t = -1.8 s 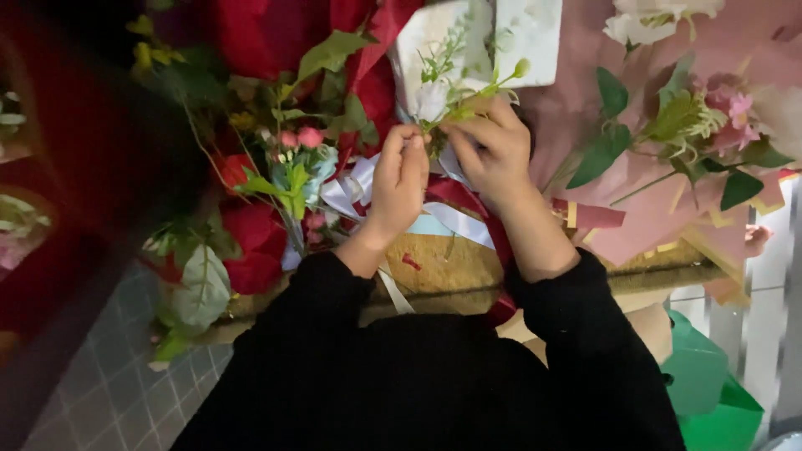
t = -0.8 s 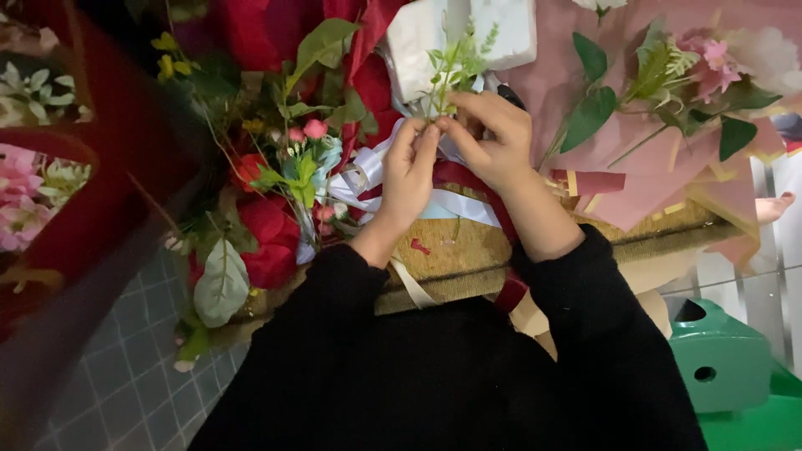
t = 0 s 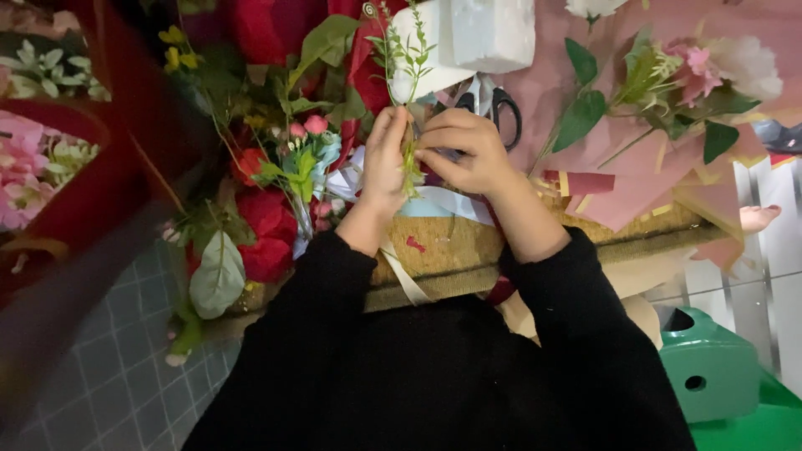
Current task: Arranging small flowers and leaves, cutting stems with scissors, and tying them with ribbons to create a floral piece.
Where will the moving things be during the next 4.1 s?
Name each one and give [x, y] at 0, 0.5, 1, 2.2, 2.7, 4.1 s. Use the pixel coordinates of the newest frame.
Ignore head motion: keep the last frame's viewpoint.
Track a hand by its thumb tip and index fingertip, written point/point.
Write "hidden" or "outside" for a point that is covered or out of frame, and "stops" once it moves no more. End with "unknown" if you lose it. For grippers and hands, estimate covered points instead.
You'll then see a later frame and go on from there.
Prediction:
small white flower sprig with green leaves: [406, 106] [417, 105] [428, 109] [438, 98] [434, 95] [427, 95]
left hand: [395, 107]/[405, 124] [416, 112]/[422, 125] [415, 119]/[433, 124] [424, 120]/[432, 113] [425, 124]/[431, 122] [439, 129]/[432, 114]
right hand: [417, 145]/[417, 147] [421, 147]/[416, 126] [435, 132]/[422, 122] [431, 127]/[438, 112] [463, 101]/[464, 83] [437, 115]/[441, 110]

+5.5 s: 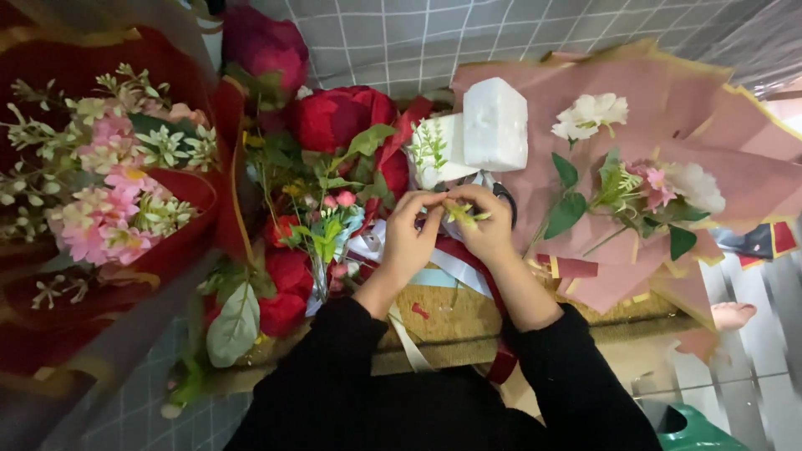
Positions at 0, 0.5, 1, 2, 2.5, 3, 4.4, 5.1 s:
small white flower sprig with green leaves: [441, 190] [440, 180] [421, 174] [428, 169] [426, 167] [428, 169] stops
left hand: [440, 207]/[445, 196] [432, 199]/[437, 191] [416, 190]/[423, 182] [424, 190]/[423, 179] [428, 196]/[429, 188] [422, 191]/[428, 184] [433, 196]/[439, 183] [430, 192]/[431, 189]
right hand: [446, 200]/[448, 194] [443, 191]/[446, 187] [425, 190]/[431, 181] [433, 181]/[441, 171] [437, 180]/[444, 171] [436, 181]/[435, 179] [442, 182]/[450, 169] [437, 190]/[443, 173]

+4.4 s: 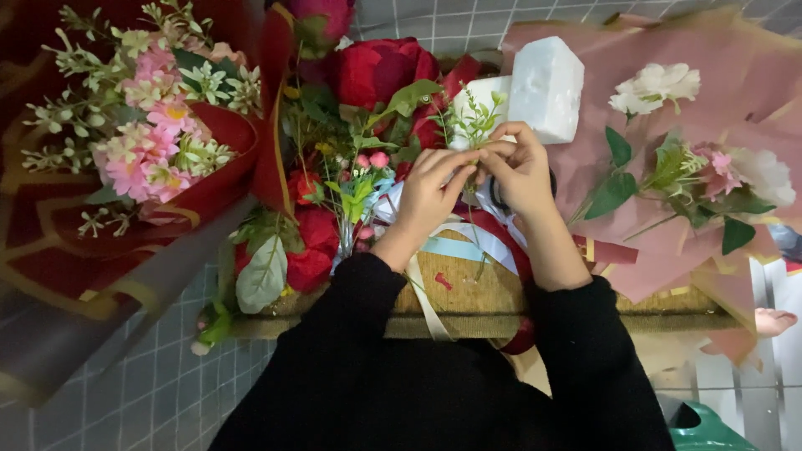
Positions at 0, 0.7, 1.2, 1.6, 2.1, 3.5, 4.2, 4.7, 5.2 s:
left hand: [471, 163]/[480, 150] [468, 159]/[470, 157] [472, 166]/[472, 166] [468, 166]/[471, 163] [469, 166]/[475, 160] stops
right hand: [481, 151]/[491, 138] [475, 159]/[483, 141] [477, 161]/[484, 150] [475, 163]/[481, 152] [477, 160]/[482, 149] [478, 155]/[476, 151] [478, 153]/[495, 147] [480, 152]/[494, 149] [481, 151]/[500, 147]

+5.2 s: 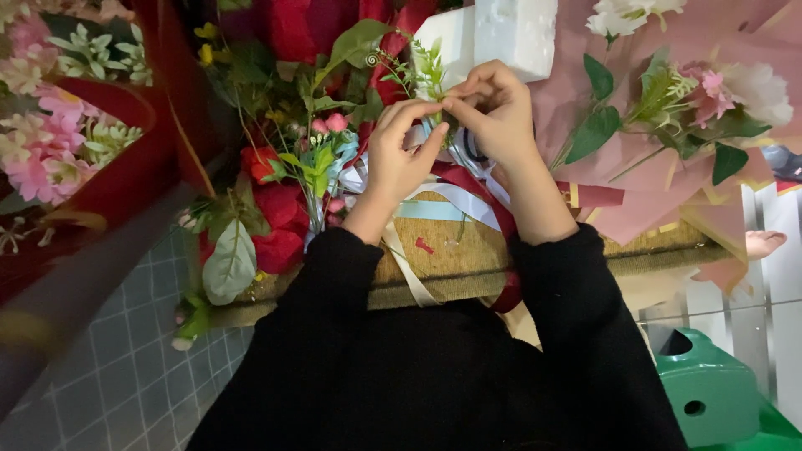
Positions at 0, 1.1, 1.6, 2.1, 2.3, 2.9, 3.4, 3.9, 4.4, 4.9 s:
left hand: [443, 125]/[441, 110] [447, 127]/[439, 110] [438, 118]/[437, 110] [438, 115]/[441, 109] [441, 119]/[441, 111] [444, 124]/[441, 113] [441, 116]/[441, 108] [436, 120]/[434, 111] [437, 117]/[438, 110] [431, 113]/[433, 106]

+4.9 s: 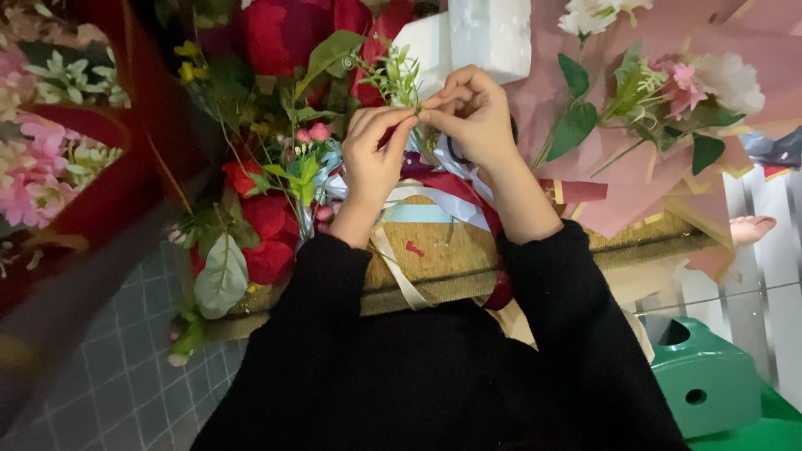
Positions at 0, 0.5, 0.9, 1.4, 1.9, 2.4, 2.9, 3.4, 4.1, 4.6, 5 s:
left hand: [412, 118]/[412, 111] [415, 120]/[411, 115] [420, 123]/[417, 113] [412, 120]/[413, 112] [419, 124]/[413, 121] [419, 123]/[412, 119] [419, 124]/[415, 118] [414, 122]/[417, 115] [420, 126]/[411, 128] [404, 118]/[408, 114] [414, 122]/[411, 119]

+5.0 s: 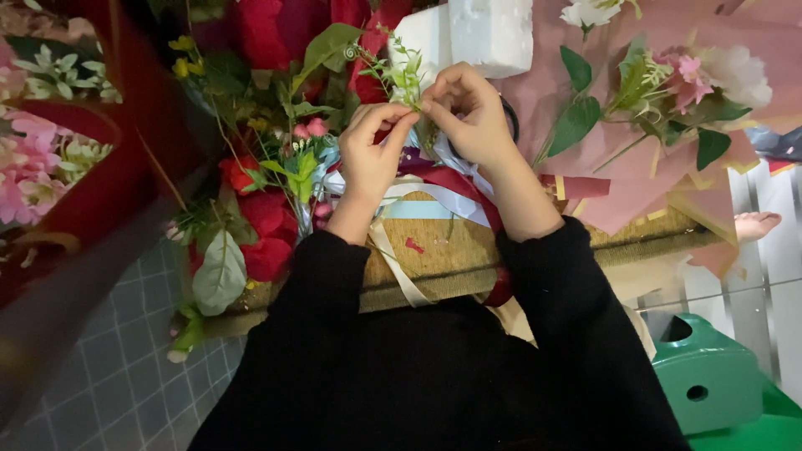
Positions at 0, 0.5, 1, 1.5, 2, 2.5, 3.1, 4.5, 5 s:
right hand: [424, 101]/[435, 96] [422, 103]/[436, 95] [417, 113]/[439, 96] [425, 99]/[437, 97] [427, 103]/[434, 91] [421, 106]/[420, 99] [422, 105]/[425, 93] [438, 92]/[436, 98] [419, 103]/[430, 89]

